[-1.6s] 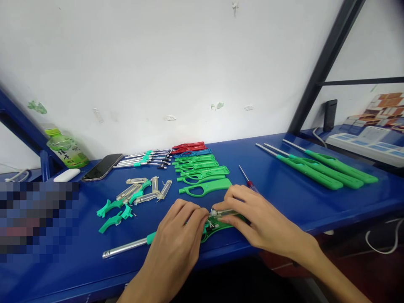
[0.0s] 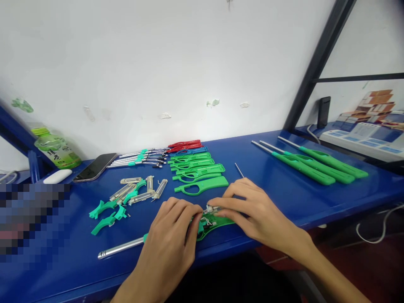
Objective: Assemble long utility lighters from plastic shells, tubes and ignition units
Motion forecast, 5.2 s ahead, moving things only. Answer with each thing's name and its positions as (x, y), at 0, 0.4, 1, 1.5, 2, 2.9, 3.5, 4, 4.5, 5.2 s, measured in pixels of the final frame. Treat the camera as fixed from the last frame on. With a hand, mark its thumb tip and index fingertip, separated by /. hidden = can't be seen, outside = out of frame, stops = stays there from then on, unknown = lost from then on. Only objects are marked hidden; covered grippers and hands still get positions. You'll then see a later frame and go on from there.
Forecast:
green lighter body with metal tube: (203, 226) (203, 227) (189, 228) (189, 228) (194, 228) (199, 228) (200, 229) (198, 228) (197, 227) (199, 231)
clear fuel tank unit: (217, 209) (217, 209) (218, 209) (219, 212) (221, 216) (222, 220) (223, 226) (223, 225) (223, 224) (224, 222)
left hand: (198, 214)/(206, 216) (199, 213)/(207, 216) (169, 227)/(175, 223) (165, 231)/(173, 240) (165, 229)/(193, 221) (191, 234)/(198, 220) (192, 230)/(198, 225) (200, 253)/(212, 221) (200, 250)/(211, 220) (203, 248)/(199, 220)
right hand: (219, 211)/(209, 206) (218, 212)/(209, 207) (216, 213)/(209, 210) (219, 215)/(211, 212) (223, 218)/(212, 216) (231, 214)/(211, 217) (231, 225)/(215, 223) (231, 224)/(211, 219) (227, 223)/(216, 221) (226, 221)/(226, 226)

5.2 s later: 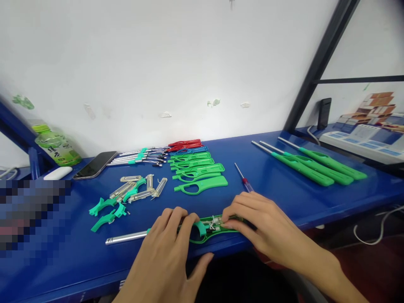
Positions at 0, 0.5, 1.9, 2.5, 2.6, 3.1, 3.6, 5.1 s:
green lighter body with metal tube: (198, 229) (199, 226) (199, 225) (199, 224) (198, 223) (191, 225) (191, 225) (191, 228)
clear fuel tank unit: (223, 221) (224, 216) (225, 213) (227, 212) (226, 211) (226, 211) (226, 211) hidden
green plastic cover shell: (203, 184) (203, 184) (203, 184) (203, 184) (203, 184) (203, 187) (203, 193) (210, 208)
left hand: (201, 246)/(198, 219) (202, 247)/(199, 218) (202, 247)/(198, 219) (203, 247)/(199, 218) (203, 250)/(198, 218) (163, 218)/(169, 209) (160, 212)/(167, 198) (173, 219)/(183, 210)
right hand: (225, 220)/(225, 225) (225, 216)/(224, 215) (225, 215)/(224, 214) (240, 196)/(230, 202) (244, 188)/(233, 192) (213, 193)/(209, 185) (218, 191)/(214, 191) (224, 218)/(216, 198)

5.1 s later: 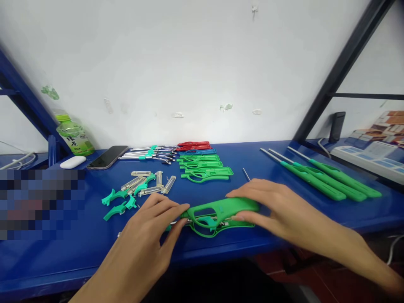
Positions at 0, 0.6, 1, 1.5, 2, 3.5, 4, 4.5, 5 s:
green lighter body with metal tube: (201, 226) (199, 226) (201, 226) (201, 227) (200, 227) (209, 230) (209, 246) (210, 253) (214, 255)
green plastic cover shell: (221, 209) (220, 220) (222, 221) (222, 221) (221, 222) (231, 233) (237, 248) (227, 253) (241, 255)
left hand: (184, 215)/(193, 207) (183, 220)/(194, 216) (181, 223)/(196, 216) (175, 231)/(187, 210) (178, 224)/(182, 225) (189, 226)/(202, 206) (184, 237)/(193, 234) (167, 259)/(196, 258) (175, 257)/(195, 266)
right hand: (234, 220)/(226, 200) (232, 227)/(223, 211) (234, 227)/(223, 210) (234, 226)/(223, 208) (234, 229)/(226, 216) (238, 243)/(226, 222) (234, 267)/(220, 237) (250, 269)/(222, 247) (236, 285)/(219, 262)

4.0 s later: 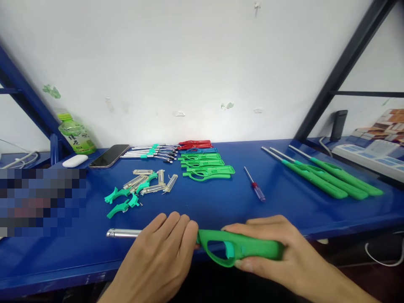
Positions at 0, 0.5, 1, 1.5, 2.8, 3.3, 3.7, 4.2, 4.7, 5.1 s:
green lighter body with metal tube: (211, 242) (212, 249) (216, 252) (214, 252) (201, 223) (201, 228) (196, 220) (191, 220) stops
green plastic cover shell: (240, 245) (230, 249) (243, 252) (231, 251) (216, 217) (210, 226) (210, 216) (207, 218) stops
left hand: (187, 234)/(196, 231) (170, 255)/(198, 254) (177, 253)/(198, 262) (182, 257)/(201, 267) (193, 225)/(201, 217) (193, 230)/(207, 224) (190, 218)/(204, 208) (193, 218)/(201, 209) (191, 216)/(199, 211) (191, 215)/(198, 206)
right hand: (236, 264)/(222, 234) (253, 266)/(225, 244) (238, 281)/(221, 258) (252, 261)/(225, 239) (224, 223)/(218, 219) (212, 237)/(203, 222) (221, 219)/(212, 210) (219, 215)/(215, 211) (219, 217)/(213, 213) (223, 211)/(212, 205)

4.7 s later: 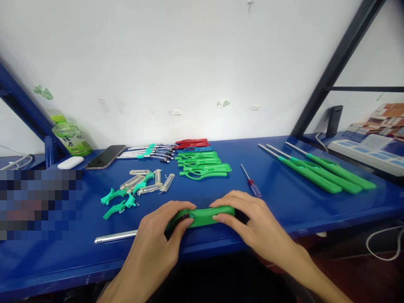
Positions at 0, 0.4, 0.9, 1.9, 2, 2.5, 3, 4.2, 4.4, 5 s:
green lighter body with metal tube: (185, 220) (187, 218) (184, 217) (184, 217) (184, 217) (184, 217) (184, 217) (193, 219) stops
green plastic cover shell: (202, 217) (203, 215) (205, 214) (205, 214) (205, 214) (205, 214) (205, 214) (218, 212) stops
small red and purple screwdriver: (251, 182) (251, 182) (251, 182) (275, 160) (293, 140) (277, 134) (285, 135) (269, 170) (259, 175) (248, 179)
left hand: (187, 215)/(195, 210) (187, 214)/(195, 205) (171, 201)/(178, 193) (149, 182)/(153, 190) (162, 174)/(161, 183) (204, 183)/(203, 188) (212, 185)/(215, 189) (228, 203)/(231, 210) (226, 203)/(229, 211) (228, 204)/(231, 208)
right hand: (215, 215)/(210, 211) (219, 209)/(208, 203) (246, 184)/(240, 186) (260, 170)/(263, 157) (273, 149)/(272, 145) (265, 134)/(267, 113) (267, 136)/(269, 114) (258, 162)/(245, 153) (253, 170)/(236, 163) (237, 175)/(233, 173)

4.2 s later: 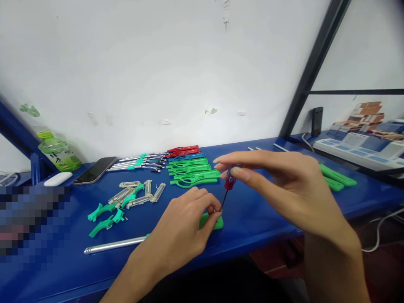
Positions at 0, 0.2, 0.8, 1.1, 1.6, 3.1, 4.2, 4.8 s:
green plastic cover shell: (205, 221) (208, 221) (208, 220) (214, 223) stops
small red and purple screwdriver: (229, 184) (226, 188) (223, 190) (223, 189) (221, 190) stops
left hand: (216, 211)/(218, 218) (214, 212)/(217, 219) (216, 213)/(220, 216) (217, 204)/(218, 216) (217, 203)/(220, 215) (217, 205)/(221, 220) stops
right hand: (232, 172)/(218, 165) (229, 180)/(213, 174) (218, 184)/(214, 183) (218, 183)/(209, 176) (217, 180)/(198, 175) (215, 184)/(215, 184) (220, 186)/(198, 180) (221, 183)/(205, 174)

